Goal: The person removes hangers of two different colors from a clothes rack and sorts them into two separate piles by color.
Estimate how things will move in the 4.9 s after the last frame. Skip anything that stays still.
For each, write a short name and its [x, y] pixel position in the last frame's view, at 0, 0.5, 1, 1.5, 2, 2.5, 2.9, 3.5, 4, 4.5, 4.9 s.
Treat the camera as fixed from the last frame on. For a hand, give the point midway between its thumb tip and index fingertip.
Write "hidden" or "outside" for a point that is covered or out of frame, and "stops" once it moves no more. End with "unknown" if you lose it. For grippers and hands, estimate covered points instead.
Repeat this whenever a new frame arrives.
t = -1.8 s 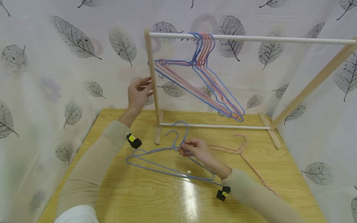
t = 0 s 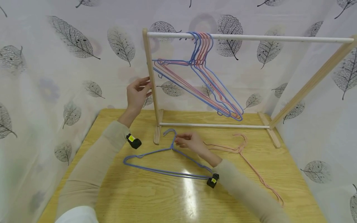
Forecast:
blue wire hanger: [191, 77] [191, 77] [191, 77] [191, 77] [191, 78] [187, 77] [182, 78] [182, 78] [184, 77] [191, 80] [196, 90]
right hand: [176, 139] [182, 115] [192, 90] [197, 69] [198, 65] [193, 65] [187, 63] [182, 63] [185, 59] [194, 59] [198, 72]

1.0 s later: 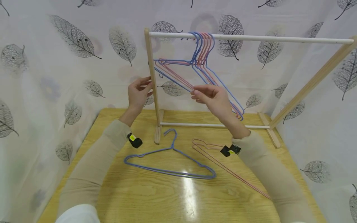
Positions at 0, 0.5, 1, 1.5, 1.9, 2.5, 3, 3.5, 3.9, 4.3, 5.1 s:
blue wire hanger: [192, 77] [192, 77] [192, 78] [188, 77] [183, 77] [183, 78] [186, 77] [192, 79] [198, 90] [207, 109] [193, 147]
right hand: [194, 90] [199, 69] [199, 65] [194, 65] [188, 63] [183, 63] [187, 59] [195, 59] [199, 72] [207, 93] [193, 134]

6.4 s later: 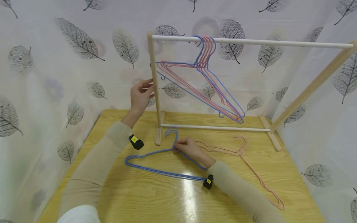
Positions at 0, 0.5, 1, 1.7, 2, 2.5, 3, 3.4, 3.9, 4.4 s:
blue hanger with small clothes hooks: [197, 81] [197, 81] [197, 81] [197, 81] [197, 81] [191, 82] [190, 82] [191, 81] [196, 80] [206, 86]
right hand: [174, 146] [180, 131] [191, 103] [208, 69] [210, 66] [200, 69] [192, 66] [191, 64] [197, 59] [212, 66]

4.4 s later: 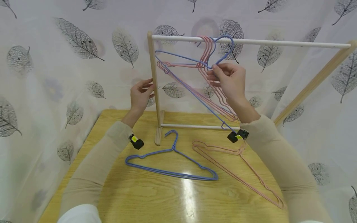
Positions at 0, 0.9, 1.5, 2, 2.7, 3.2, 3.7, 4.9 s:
blue hanger with small clothes hooks: [206, 85] [214, 132] [189, 153] [173, 160] [168, 160] stops
right hand: [211, 66] [219, 118] [193, 141] [174, 145] [169, 144] [172, 142] [176, 131] [202, 69]

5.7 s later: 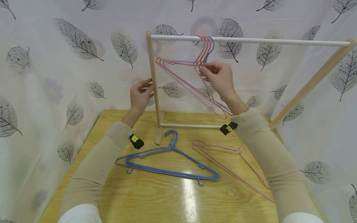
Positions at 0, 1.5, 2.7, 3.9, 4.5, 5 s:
pink wire hanger: [193, 79] [201, 82] [216, 138] [232, 163] [235, 164] [235, 165]
right hand: [201, 66] [203, 64] [217, 127] [235, 145] [238, 146] [244, 140]

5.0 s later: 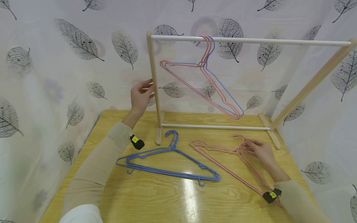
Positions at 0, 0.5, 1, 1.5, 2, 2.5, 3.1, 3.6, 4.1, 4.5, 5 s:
pink wire hanger: [200, 81] [200, 81] [200, 81] [200, 81] [200, 81] [194, 80] [193, 80] [196, 79] [204, 83] [225, 93] [246, 113]
right hand: [245, 140] [256, 121] [245, 101] [222, 84] [211, 71] [204, 70] [193, 67] [195, 63] [206, 63] [227, 75] [252, 95]

